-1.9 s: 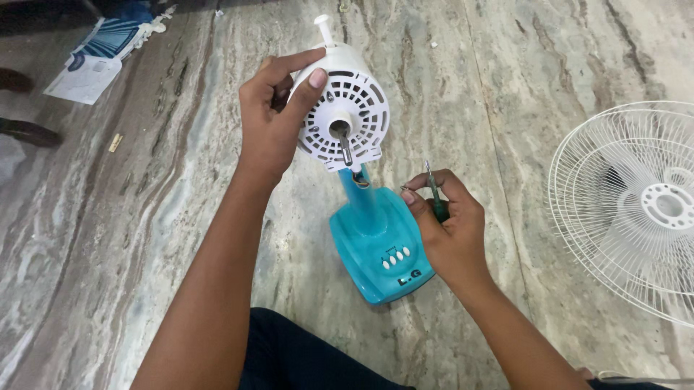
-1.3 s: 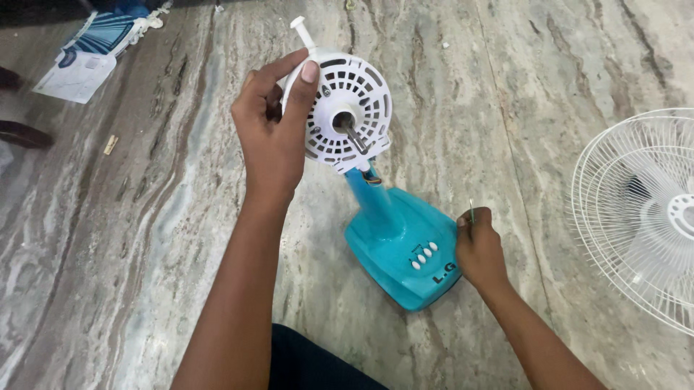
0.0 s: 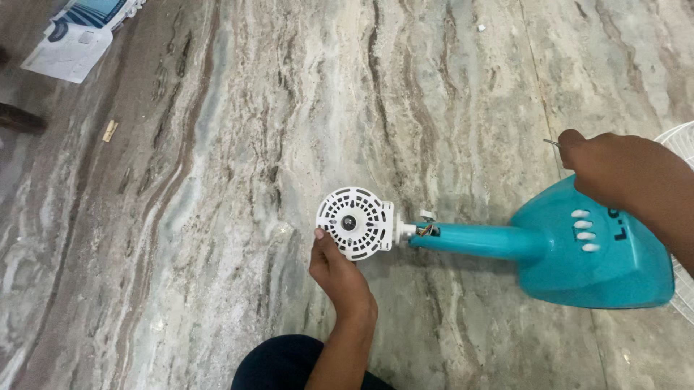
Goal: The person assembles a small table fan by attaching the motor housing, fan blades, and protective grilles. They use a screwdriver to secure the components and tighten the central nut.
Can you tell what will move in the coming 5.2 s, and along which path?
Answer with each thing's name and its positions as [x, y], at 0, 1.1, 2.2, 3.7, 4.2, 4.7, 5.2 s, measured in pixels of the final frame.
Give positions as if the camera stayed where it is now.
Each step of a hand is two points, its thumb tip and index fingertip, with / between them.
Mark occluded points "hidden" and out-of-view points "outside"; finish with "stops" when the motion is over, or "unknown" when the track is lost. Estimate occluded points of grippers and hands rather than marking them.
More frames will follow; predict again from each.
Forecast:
teal table fan with white motor housing: [477, 241] [500, 226] [484, 220] [486, 218] [483, 215] [476, 215] [475, 218]
green-handled screwdriver: [566, 147] [431, 201] [404, 202] [422, 203] [426, 209] [413, 212] [419, 209]
small metal screw: hidden [398, 205] [384, 213] [390, 202] [392, 212] [384, 213] [386, 214]
left hand: [316, 233]/[341, 224] [378, 261]/[358, 183] [384, 261]/[365, 183] stops
right hand: [594, 173]/[589, 157] [407, 211]/[407, 205] [392, 217]/[398, 211] [402, 210]/[404, 205] [402, 219]/[404, 214] [393, 217]/[397, 214] [399, 222]/[402, 208]

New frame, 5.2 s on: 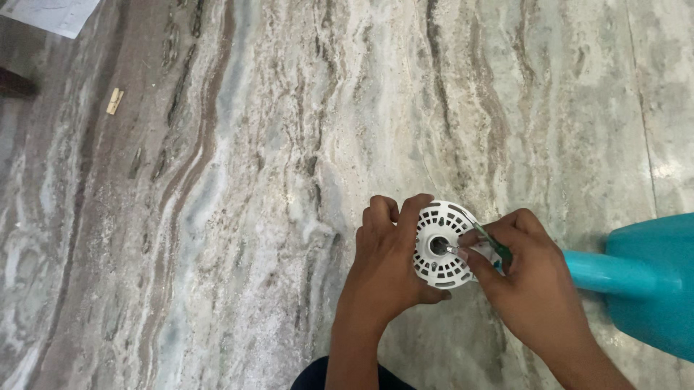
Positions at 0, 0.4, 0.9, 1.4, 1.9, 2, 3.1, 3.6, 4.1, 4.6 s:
teal table fan with white motor housing: [580, 271] [585, 271] [574, 276] [581, 283] [578, 283] [580, 285] [576, 284] [561, 287] [579, 283] [575, 280]
green-handled screwdriver: [493, 243] [526, 248] [485, 241] [492, 248] hidden hidden [468, 243] [508, 211] [487, 250] [473, 246]
right hand: [466, 256]/[468, 237] [510, 259]/[512, 232] [523, 268]/[488, 239] [526, 277]/[484, 245] [502, 255]/[487, 237] [496, 251]/[469, 225] [507, 263]/[506, 257] [537, 245]/[520, 212] [525, 279]/[487, 253] [511, 270]/[472, 254]

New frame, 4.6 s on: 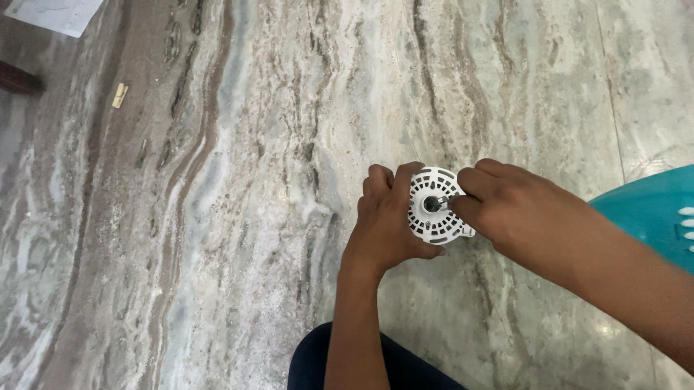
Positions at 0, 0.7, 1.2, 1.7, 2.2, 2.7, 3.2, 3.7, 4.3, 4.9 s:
teal table fan with white motor housing: [548, 223] [544, 223] [544, 224] [542, 224] [543, 222] [540, 221] [540, 221] [540, 221] [540, 221] [532, 195]
green-handled screwdriver: [461, 204] [466, 204] [466, 205] [467, 204] [461, 204] [526, 130] [393, 151] [363, 149] [370, 178] [399, 184]
small metal screw: [452, 209] [451, 208] [451, 209] [451, 209] [449, 207] [448, 195] stops
small metal screw: hidden hidden hidden hidden hidden hidden [364, 175] [401, 160] [447, 142] [436, 169]
left hand: [440, 259]/[422, 171] [440, 259]/[422, 170] [442, 260]/[422, 171] [441, 260]/[420, 172] [437, 257]/[419, 170] [396, 179]/[368, 137] [310, 152]/[361, 123] [343, 146]/[372, 123] [429, 199]/[397, 150] [439, 239]/[411, 160]
right hand: [494, 222]/[460, 211] [505, 222]/[478, 214] [497, 225]/[477, 213] [500, 224]/[475, 212] [469, 224]/[458, 216] [529, 149]/[509, 143] [397, 186]/[387, 170] [381, 179]/[376, 163] [454, 142]/[443, 126] [448, 172]/[442, 166]

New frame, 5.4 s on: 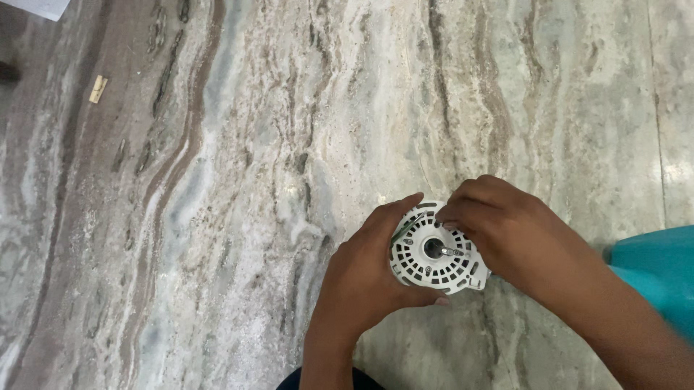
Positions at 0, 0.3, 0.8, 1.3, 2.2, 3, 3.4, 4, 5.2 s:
teal table fan with white motor housing: [569, 275] [563, 274] [548, 280] [577, 283] [547, 277] [536, 279] [535, 282] [535, 281] [544, 278]
green-handled screwdriver: [399, 232] [398, 233] [397, 227] [349, 209] [466, 196] [465, 197] [461, 198] [462, 196] [453, 194]
left hand: [447, 308]/[417, 201] [446, 309]/[417, 197] [445, 304]/[412, 193] [317, 199]/[343, 151] [438, 295]/[414, 185] [442, 297]/[422, 194] [442, 292]/[426, 198] [445, 297]/[421, 194] [442, 292]/[422, 193]
right hand: [459, 232]/[443, 217] [460, 242]/[435, 225] [436, 223]/[442, 208] [381, 259]/[377, 211] [471, 202]/[464, 180] [474, 198]/[458, 173] [469, 201]/[454, 176] [470, 201]/[457, 174] [469, 186]/[454, 170]

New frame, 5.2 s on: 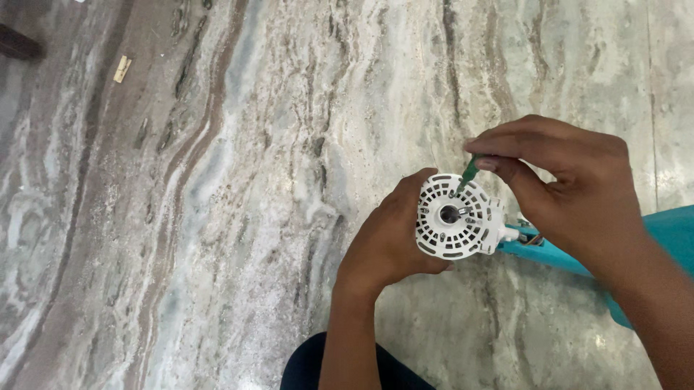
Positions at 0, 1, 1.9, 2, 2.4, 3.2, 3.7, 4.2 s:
teal table fan with white motor housing: [553, 255] [554, 255] [557, 260] [559, 260] [550, 265] [551, 271] [553, 266] [554, 264]
green-handled screwdriver: [471, 170] [463, 173] [482, 170] [481, 161] [454, 183] [445, 196] [438, 191] [438, 189]
right hand: [486, 163]/[473, 147] [459, 170]/[476, 152] [481, 161]/[483, 154] [478, 163]/[486, 153] [448, 190]/[455, 175] [448, 211]/[441, 190] [443, 210]/[443, 191] [422, 204]/[455, 195]

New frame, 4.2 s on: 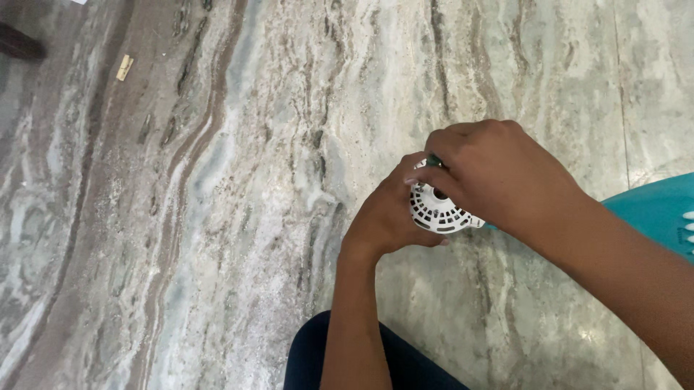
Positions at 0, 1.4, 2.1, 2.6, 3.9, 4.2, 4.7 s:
teal table fan with white motor housing: [537, 227] [533, 223] [530, 219] [536, 217] [583, 233] [560, 212] [673, 230]
green-handled screwdriver: [433, 163] [478, 149] [479, 148] [474, 138] outside [621, 259] outside
small metal screw: hidden [445, 167] [447, 165] [445, 166] [539, 156] hidden hidden
left hand: [445, 247]/[434, 160] [442, 245]/[430, 159] [447, 242]/[432, 157] [448, 240]/[432, 156] [485, 225]/[539, 116] [571, 171]/outside [641, 157]/outside
right hand: [419, 177]/[448, 169] [492, 154]/[479, 131] [493, 153]/[475, 133] [453, 140]/[485, 145] [687, 252]/outside [599, 258]/[599, 270] outside

